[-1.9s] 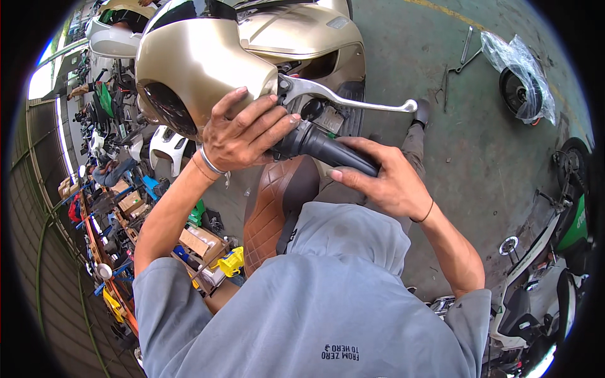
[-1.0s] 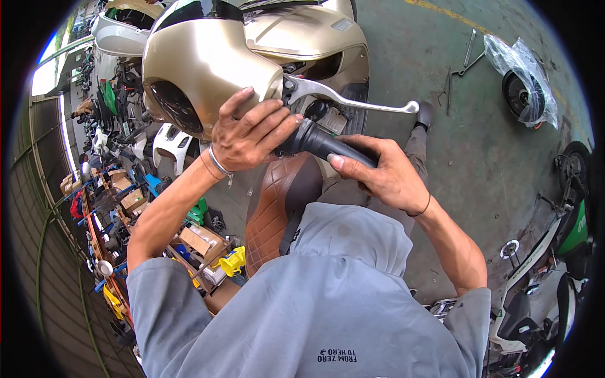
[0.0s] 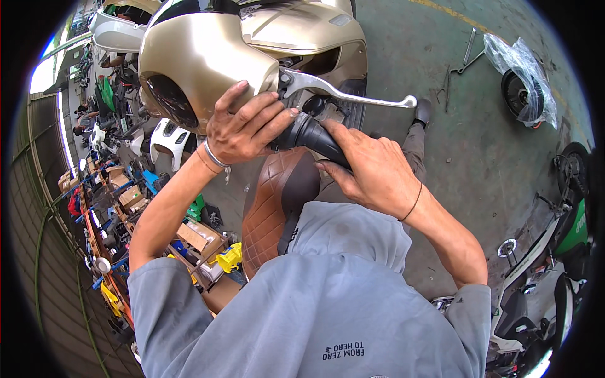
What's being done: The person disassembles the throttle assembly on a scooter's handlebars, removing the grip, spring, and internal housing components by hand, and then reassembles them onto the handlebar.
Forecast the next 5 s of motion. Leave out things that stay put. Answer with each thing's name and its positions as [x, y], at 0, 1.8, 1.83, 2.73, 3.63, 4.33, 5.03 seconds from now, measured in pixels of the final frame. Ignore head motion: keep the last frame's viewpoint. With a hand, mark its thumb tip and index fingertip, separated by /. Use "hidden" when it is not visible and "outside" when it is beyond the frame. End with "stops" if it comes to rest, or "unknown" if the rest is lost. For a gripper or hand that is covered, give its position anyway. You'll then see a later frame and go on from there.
black throttle grip with switch housing: [320, 142] [329, 146] [328, 145] [377, 183] [415, 178] [376, 176] [372, 175]
left hand: [290, 146]/[291, 110] [295, 142]/[301, 119] [297, 142]/[301, 118] [298, 144]/[308, 122] [393, 201]/[373, 151] [405, 187]/[376, 152] [401, 186]/[341, 119]
right hand: [330, 168]/[332, 126] [345, 163]/[347, 139] [338, 164]/[339, 142] [384, 211]/[383, 165] [441, 192]/[427, 155] [370, 184]/[361, 153] [389, 197]/[380, 184]

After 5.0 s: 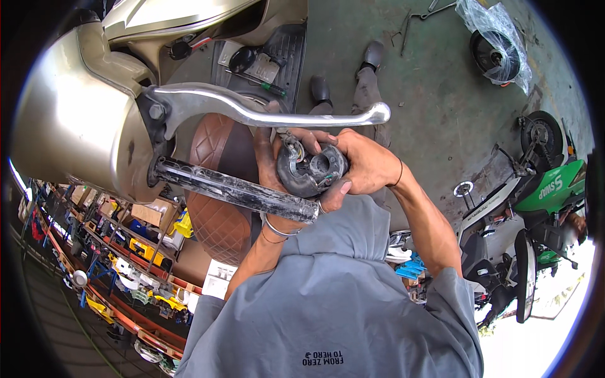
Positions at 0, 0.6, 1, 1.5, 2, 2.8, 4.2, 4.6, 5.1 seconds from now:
black throttle grip with switch housing: [312, 169] [310, 169] [316, 177] [311, 165] [340, 169] [348, 179] [344, 184] stops
left hand: [349, 188]/[263, 105] [349, 192]/[266, 107] [350, 195]/[255, 109] [360, 208]/[247, 121] [312, 277]/[317, 226] [319, 199]/[349, 138] [302, 209]/[353, 149] [308, 206]/[352, 145] [311, 215]/[351, 148]
right hand: [334, 188]/[322, 170] [329, 185]/[318, 171] [323, 202]/[315, 164] [326, 184]/[312, 146] [349, 197]/[355, 167] [373, 208]/[374, 189] [377, 209]/[371, 189] [372, 214]/[370, 191] [380, 212]/[376, 193]

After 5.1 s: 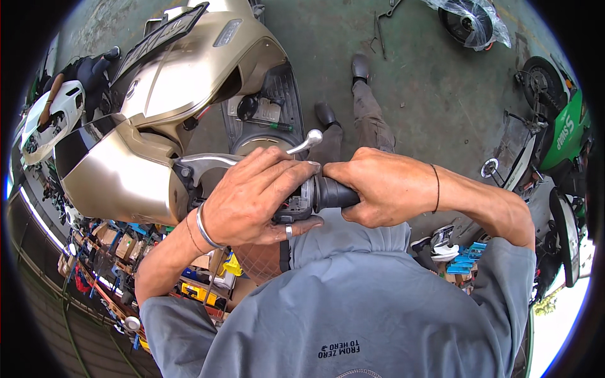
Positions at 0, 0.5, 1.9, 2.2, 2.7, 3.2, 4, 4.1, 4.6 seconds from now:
black throttle grip with switch housing: [323, 193] [322, 198] [332, 192] [302, 204] [324, 180] [308, 170] [278, 251] [274, 255] [261, 256]
left hand: [305, 220]/[313, 165] [300, 222]/[315, 170] [299, 210]/[300, 163] [293, 211]/[280, 168] [297, 199]/[270, 152] [268, 206]/[244, 184] [219, 254]/[248, 214] [217, 254]/[244, 215] [210, 261]/[224, 220]
right hand: [358, 207]/[354, 193] [358, 208]/[350, 194] [365, 230]/[360, 172] [315, 247]/[316, 183] [372, 203]/[376, 172] [338, 184]/[328, 160] [304, 248]/[285, 242] [293, 253]/[276, 244] [264, 246]/[255, 233]

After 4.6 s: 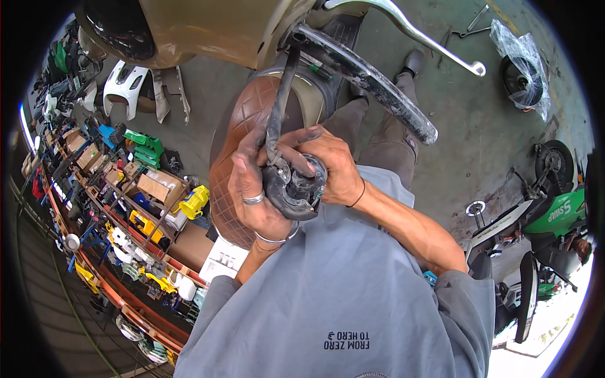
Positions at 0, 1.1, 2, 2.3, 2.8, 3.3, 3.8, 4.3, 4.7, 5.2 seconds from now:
black throttle grip with switch housing: [295, 187] [312, 163] [342, 183] [354, 171] [354, 158] [359, 168] [346, 159] [337, 153] [340, 153] [375, 141]
left hand: [224, 163]/[268, 114] [271, 106]/[285, 123] [295, 77]/[324, 99] [321, 85]/[340, 99] [318, 84]/[335, 91] [316, 89]/[324, 96] [300, 87]/[309, 93] [294, 92]/[311, 100] [295, 92]/[313, 101] [342, 92]/[350, 84]
right hand: [290, 178]/[288, 156] [306, 196]/[325, 163] [327, 180]/[347, 140] [368, 177]/[349, 148] [354, 186]/[382, 132] [392, 159]/[350, 151] [364, 167]/[344, 158] [342, 183]/[354, 139] [357, 175]/[355, 143] [392, 162]/[391, 136]

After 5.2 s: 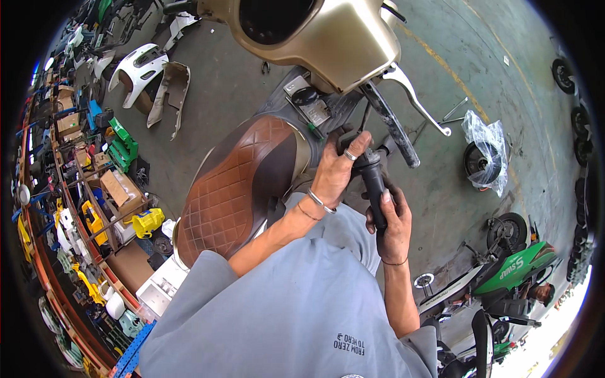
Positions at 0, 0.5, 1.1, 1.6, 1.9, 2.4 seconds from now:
black throttle grip with switch housing: [371, 178] [345, 174] [318, 158] [307, 158] [311, 164] [327, 181]
left hand: [362, 134]/[361, 134] [368, 168]/[363, 158] [347, 178]/[325, 132] [339, 184]/[324, 135] [331, 187]/[327, 144] [313, 182]/[335, 147]
right hand: [381, 194]/[378, 180] [368, 198]/[370, 185] [379, 195]/[379, 185] [387, 196]/[387, 187] [379, 195]/[378, 185] [339, 208]/[343, 189]

